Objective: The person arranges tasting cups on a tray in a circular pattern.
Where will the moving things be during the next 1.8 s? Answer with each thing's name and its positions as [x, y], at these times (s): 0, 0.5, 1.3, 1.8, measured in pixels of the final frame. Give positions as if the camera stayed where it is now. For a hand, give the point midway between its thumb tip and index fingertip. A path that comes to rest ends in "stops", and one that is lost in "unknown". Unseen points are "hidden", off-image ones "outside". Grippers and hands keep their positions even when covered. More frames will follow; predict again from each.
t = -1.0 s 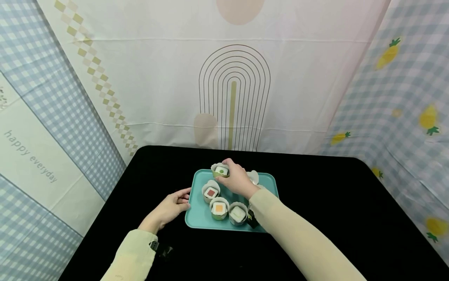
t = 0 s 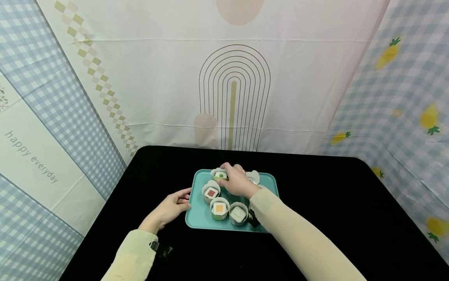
right hand: [220, 174] [220, 177] [222, 177] [258, 177]

